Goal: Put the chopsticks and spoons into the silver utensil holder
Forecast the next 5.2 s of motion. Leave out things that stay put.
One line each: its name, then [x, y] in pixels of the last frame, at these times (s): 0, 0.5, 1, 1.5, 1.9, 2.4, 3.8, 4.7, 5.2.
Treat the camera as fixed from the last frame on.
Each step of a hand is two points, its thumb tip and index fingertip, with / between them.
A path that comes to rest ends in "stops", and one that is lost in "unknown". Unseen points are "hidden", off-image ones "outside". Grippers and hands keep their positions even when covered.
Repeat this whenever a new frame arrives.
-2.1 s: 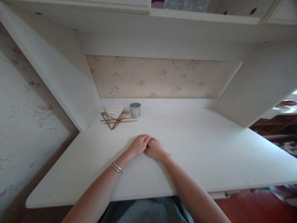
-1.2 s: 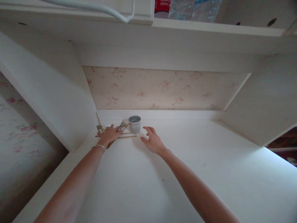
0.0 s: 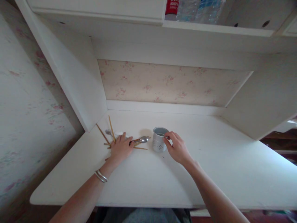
light wooden chopstick: [112, 129] [114, 127] [114, 130] [123, 122] [156, 111] [162, 123] [161, 125] [161, 128] [161, 128]
small metal spoon: [110, 133] [111, 131] [117, 136] stops
white ceramic spoon: [118, 136] [127, 135] [122, 132] stops
left hand: [133, 142]/[133, 137] [125, 134]/[126, 131] [117, 133]/[113, 137] [124, 127]/[124, 129] [160, 118]/[158, 118] [164, 128]/[164, 130] [166, 128]/[164, 133] [168, 146]/[159, 128] [166, 147]/[160, 137]
right hand: [165, 139]/[164, 138] [170, 146]/[167, 139] [174, 142]/[173, 143] [173, 141]/[175, 134] [161, 147]/[167, 133] [161, 149]/[166, 135] [161, 150]/[165, 135] [162, 151]/[166, 135] [134, 152]/[132, 149]

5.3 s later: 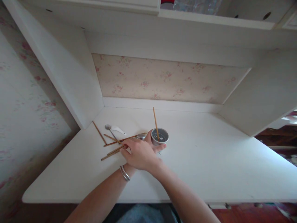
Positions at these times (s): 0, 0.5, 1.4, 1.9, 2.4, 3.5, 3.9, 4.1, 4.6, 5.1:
light wooden chopstick: [118, 141] [116, 139] [178, 113] [159, 124] [159, 125] [162, 125] stops
brown wooden chopstick: [100, 133] [100, 133] [100, 133] [100, 133] [100, 133] [100, 133] [100, 133] [100, 133] [101, 132] [97, 127]
left hand: [163, 145]/[156, 134] [166, 146]/[159, 132] [166, 148]/[161, 132] [166, 149]/[160, 133] [166, 149]/[161, 133] [166, 149]/[160, 132] [168, 151]/[164, 133] [153, 150]/[148, 130] [104, 132]/[98, 137] [100, 127]/[98, 131]
right hand: [125, 148]/[124, 146] [121, 143]/[121, 142] [176, 115]/[176, 112] [160, 125]/[158, 127] [157, 123]/[155, 128] [160, 126]/[156, 129] [161, 145]/[166, 126] [159, 148]/[165, 126] stops

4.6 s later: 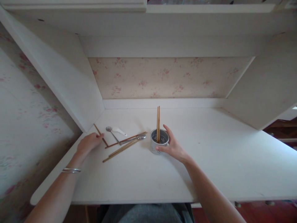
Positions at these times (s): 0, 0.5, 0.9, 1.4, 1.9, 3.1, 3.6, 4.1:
brown wooden chopstick: [101, 135] [97, 130] [124, 111] [153, 115] [152, 117] [157, 124] stops
left hand: [104, 135]/[99, 140] [100, 130]/[99, 134] [124, 116]/[124, 111] [152, 115]/[152, 116] [153, 122]/[152, 120] [155, 128]/[155, 128] [167, 146]/[154, 127] unknown
right hand: [157, 149]/[164, 126] [158, 149]/[164, 126] [158, 148]/[164, 127] [158, 149]/[163, 127] [158, 148]/[162, 129] [158, 148]/[162, 129] [173, 139]/[177, 123] [131, 138]/[131, 137]

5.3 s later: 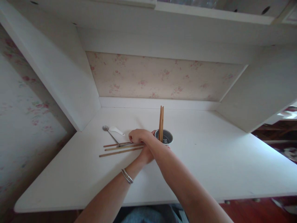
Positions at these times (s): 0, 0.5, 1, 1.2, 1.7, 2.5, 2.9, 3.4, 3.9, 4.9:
brown wooden chopstick: [125, 143] [126, 144] [127, 142] [127, 140] [125, 137] [126, 127] [173, 103] [168, 121] [164, 125] [166, 125]

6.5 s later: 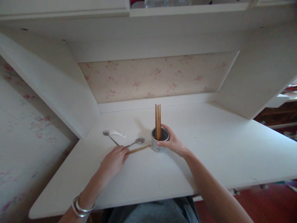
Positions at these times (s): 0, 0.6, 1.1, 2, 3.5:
light wooden chopstick: [129, 152] [130, 151] [129, 128] [153, 121] [156, 122]
left hand: [128, 154]/[130, 155] [128, 153]/[127, 155] [130, 131]/[130, 131] [155, 125]/[154, 127] [157, 125]/[156, 127]

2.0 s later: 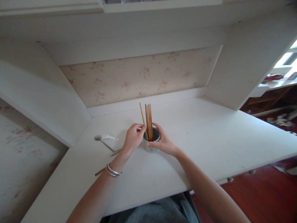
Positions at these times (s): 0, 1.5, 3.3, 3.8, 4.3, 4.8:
light wooden chopstick: [103, 170] [103, 170] [106, 162] [101, 145] [157, 119] [152, 124]
right hand: [148, 145]/[153, 123] [148, 145]/[153, 123] [119, 154]/[118, 145] [111, 138]/[103, 136] [158, 117]/[158, 114] [152, 122]/[152, 125]

